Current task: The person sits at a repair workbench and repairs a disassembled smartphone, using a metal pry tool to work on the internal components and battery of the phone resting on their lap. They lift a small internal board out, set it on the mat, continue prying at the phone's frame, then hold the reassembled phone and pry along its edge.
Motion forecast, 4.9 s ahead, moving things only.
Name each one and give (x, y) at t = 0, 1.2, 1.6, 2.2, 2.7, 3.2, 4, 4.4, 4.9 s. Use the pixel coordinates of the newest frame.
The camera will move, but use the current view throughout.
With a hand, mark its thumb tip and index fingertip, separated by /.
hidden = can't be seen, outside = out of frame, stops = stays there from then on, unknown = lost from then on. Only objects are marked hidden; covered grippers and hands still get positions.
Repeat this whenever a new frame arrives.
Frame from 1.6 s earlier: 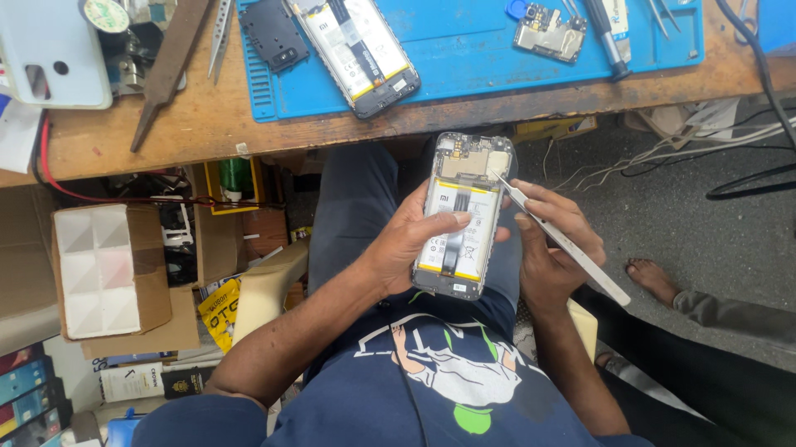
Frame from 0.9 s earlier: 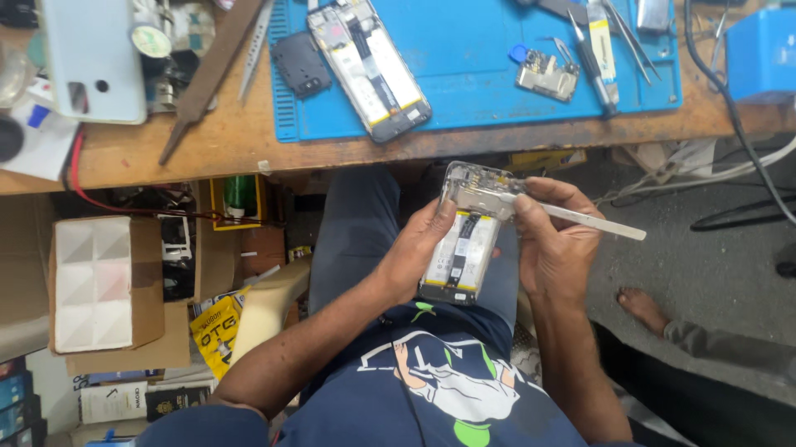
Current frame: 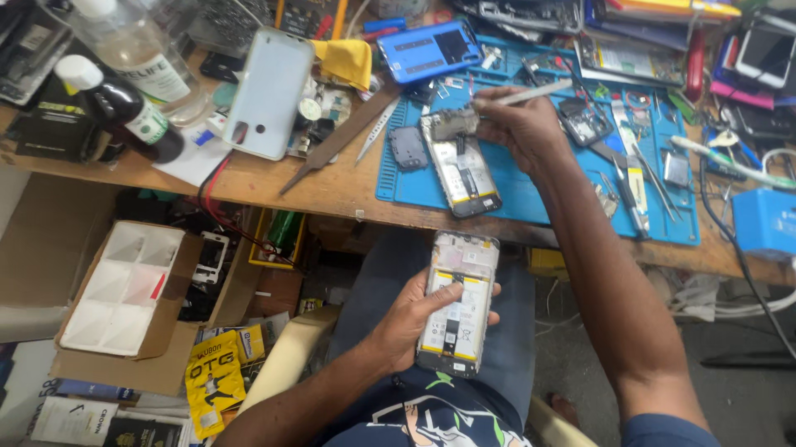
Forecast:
opened smartphone with exposed battery: (456, 303) (492, 283) (493, 292) (498, 295) (501, 305) (493, 314) (482, 330) stops
long metal tweezers: (529, 94) (690, 185) (577, 238) (565, 250) (574, 279) (565, 293) (547, 300) (536, 302) (536, 301)
phone circuit board with metal shields: (453, 123) (494, 149) (494, 149) (494, 149) (494, 149) hidden hidden hidden hidden
phone circuit board with metal shields and camera: hidden (609, 199) (508, 246) (512, 257) (514, 270) (504, 280) (490, 301) (482, 302) (485, 307)
left hand: (458, 285)/(477, 266) (497, 277)/(510, 257) (508, 295)/(511, 264) (503, 281)/(515, 267) (492, 271)/(511, 276) (487, 278)/(499, 285) (475, 303)/(487, 294) (473, 303)/(487, 299) (472, 305)/(486, 308)
right hand: (477, 90)/(477, 86) (632, 207)/(641, 189) (536, 252)/(538, 232) (534, 259)/(535, 238) (536, 280)/(540, 259) (536, 288)/(539, 271) (505, 302)/(517, 294) (508, 302)/(513, 293) (504, 307)/(508, 298)

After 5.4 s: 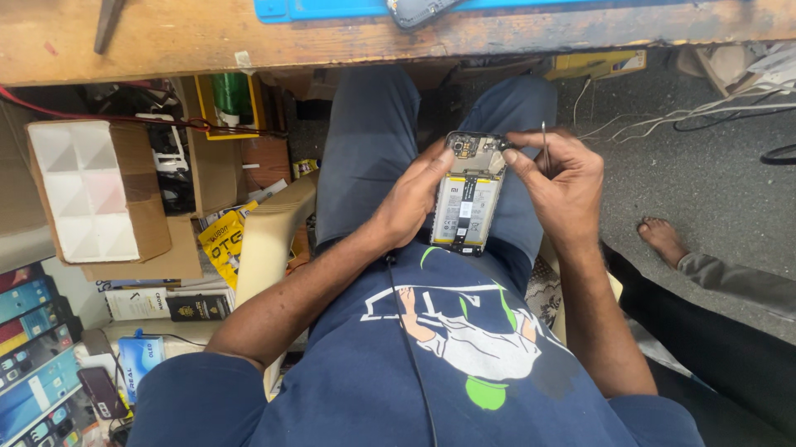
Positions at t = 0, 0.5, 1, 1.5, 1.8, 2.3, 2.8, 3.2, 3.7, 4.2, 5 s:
opened smartphone with exposed battery: (469, 195) (469, 193) (467, 194) (468, 191) (469, 192) (470, 193) (473, 191) (515, 195) (519, 192) (513, 187) (493, 191)
long metal tweezers: (546, 151) (612, 137) (606, 142) (621, 151) (617, 152) (556, 143) (621, 148) (768, 142) (764, 111) outside (672, 136)
phone circuit board with metal shields and camera: (476, 154) (540, 120) (530, 136) (545, 132) (540, 135) (480, 156) (544, 141) (660, 105) (653, 68) outside outside
left hand: (450, 152)/(479, 144) (443, 150)/(472, 141) (446, 155)/(468, 139) (469, 175)/(475, 149) (475, 194)/(475, 150) (477, 194)/(474, 142) (475, 186)/(482, 142) (514, 185)/(535, 132) (519, 177)/(537, 129) (514, 175)/(533, 116) (498, 175)/(515, 132)
right hand: (506, 155)/(512, 135) (567, 131)/(585, 115) (555, 145)/(570, 128) (572, 144)/(588, 126) (568, 146)/(584, 126) (511, 153)/(520, 136) (575, 143)/(589, 121) (704, 116)/(721, 108) (699, 84)/(720, 70) outside (760, 119)/(648, 116)

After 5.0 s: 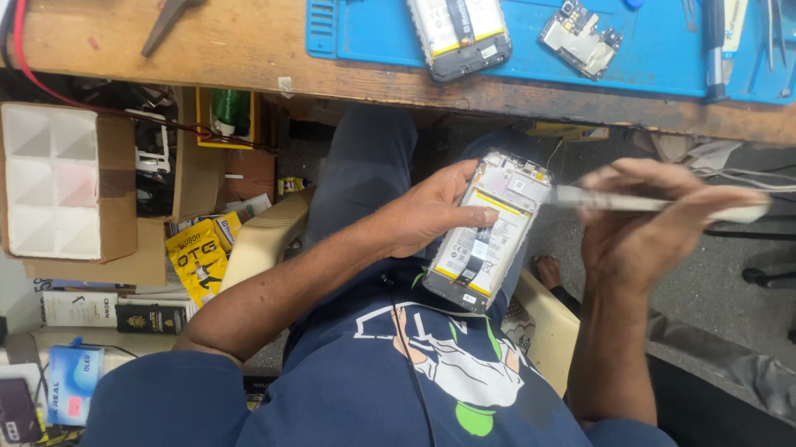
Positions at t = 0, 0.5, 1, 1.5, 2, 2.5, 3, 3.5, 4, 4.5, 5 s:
opened smartphone with exposed battery: (488, 232) (481, 234) (482, 235) (483, 235) (483, 236) (484, 235) (473, 240) (465, 244) stops
long metal tweezers: (647, 205) (585, 213) (583, 215) (584, 218) (584, 219) (585, 219) (613, 204) (594, 204) stops
left hand: (495, 218)/(511, 182) (490, 221)/(498, 186) (492, 224)/(504, 187) (492, 225)/(504, 186) (494, 225)/(507, 190) (493, 226)/(505, 190) (482, 233)/(501, 193) (478, 240)/(497, 198) stops
right hand: (715, 201)/(629, 186) (538, 200)/(546, 192) (536, 206)/(545, 197) (535, 206)/(545, 198) (535, 204)/(545, 196) (537, 206)/(545, 197) (563, 196)/(580, 193) (547, 200)/(563, 197) (548, 202)/(566, 197) (549, 203)/(562, 200) (552, 199)/(568, 196)

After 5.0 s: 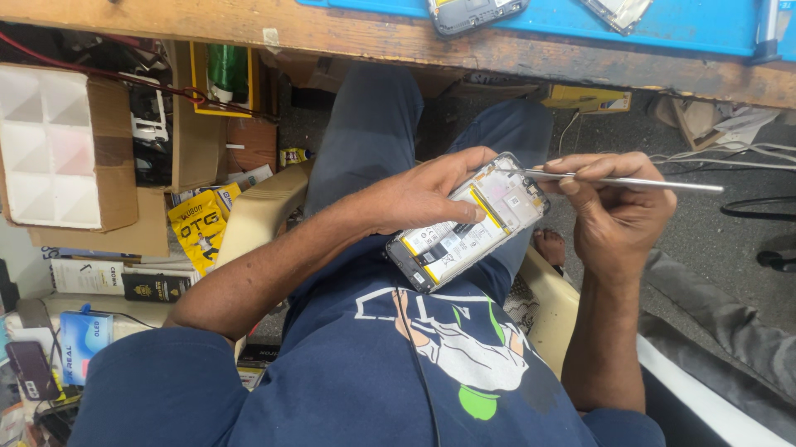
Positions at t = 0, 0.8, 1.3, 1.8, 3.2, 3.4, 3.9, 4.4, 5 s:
long metal tweezers: (612, 181) (607, 191) (619, 152) (604, 146) (587, 249) (584, 249) (570, 264) (576, 257) (584, 252)
right hand: (567, 173)/(585, 170) (556, 185)/(573, 186) (571, 157)/(590, 152) (572, 153)/(587, 148) (529, 218)/(534, 211) (530, 217)/(535, 210) (525, 214)/(525, 216) (529, 215)/(534, 214) (530, 213)/(535, 207)

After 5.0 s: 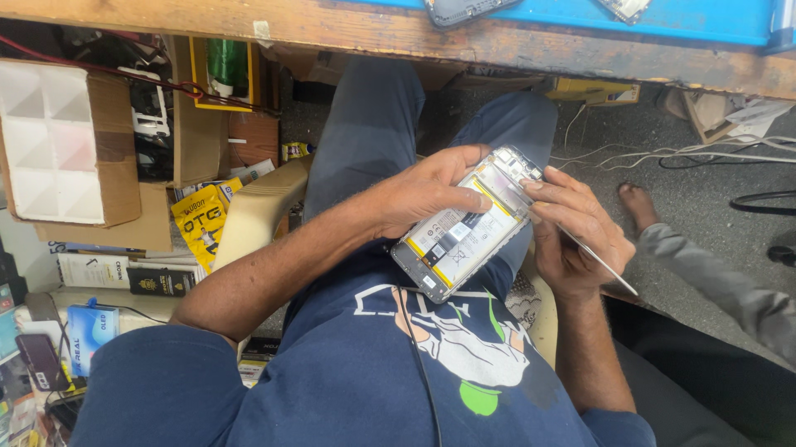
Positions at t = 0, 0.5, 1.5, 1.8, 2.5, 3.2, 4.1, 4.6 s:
opened smartphone with exposed battery: (470, 225) (469, 225) (471, 217) (469, 217) (475, 221) (465, 209) (470, 191) (473, 184)
long metal tweezers: (585, 248) (584, 246) (555, 178) (497, 176) (627, 99) (756, 33) outside (668, 63)
phone circuit board with metal shields and camera: (626, 9) (626, 9) (626, 9) (626, 9) (626, 9) (626, 9) outside (560, 97)
left hand: (486, 206)/(509, 173) (485, 206)/(510, 172) (490, 204)/(506, 168) (490, 199)/(502, 161) (494, 209)/(520, 170) (486, 190)/(504, 145) (478, 172)/(495, 121) (475, 176)/(486, 119)
right hand: (530, 209)/(536, 203) (530, 208)/(538, 201) (550, 173)/(540, 152) (509, 174)/(503, 154) (579, 125)/(578, 124) (729, 26)/(740, 11) (629, 6)/outside (611, 96)/(632, 87)

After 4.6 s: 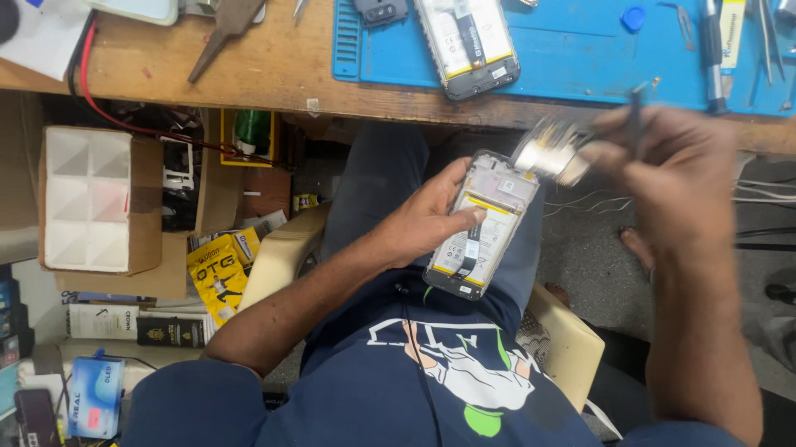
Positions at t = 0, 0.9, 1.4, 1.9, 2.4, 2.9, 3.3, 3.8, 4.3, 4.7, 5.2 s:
opened smartphone with exposed battery: (481, 225) (488, 224) (490, 224) (488, 230) (483, 229) (474, 229) (474, 232) (478, 241) stops
long metal tweezers: (636, 124) (560, 168) (565, 164) (547, 164) (583, 167) (609, 253) (596, 235) (586, 220) (609, 237) (597, 255) (601, 258)
phone circuit board with metal shields and camera: (552, 150) (508, 182) (509, 182) (506, 188) (499, 188) (487, 181) (487, 183) (496, 193) stops
left hand: (483, 217)/(489, 169) (490, 221)/(497, 170) (489, 221)/(497, 170) (490, 203)/(499, 183) (476, 187)/(498, 190) (459, 183)/(473, 178) (456, 184)/(471, 177) (466, 189)/(483, 185) (467, 192)/(488, 191) stops
right hand: (594, 149)/(610, 142) (535, 184)/(541, 167) (535, 180)/(541, 165) (527, 183)/(536, 175) (554, 183)/(561, 181) (625, 241)/(575, 235) (567, 220)/(550, 213) (580, 206)/(554, 216) (615, 230)/(587, 228) (561, 246)/(554, 239) (584, 253)/(568, 244)

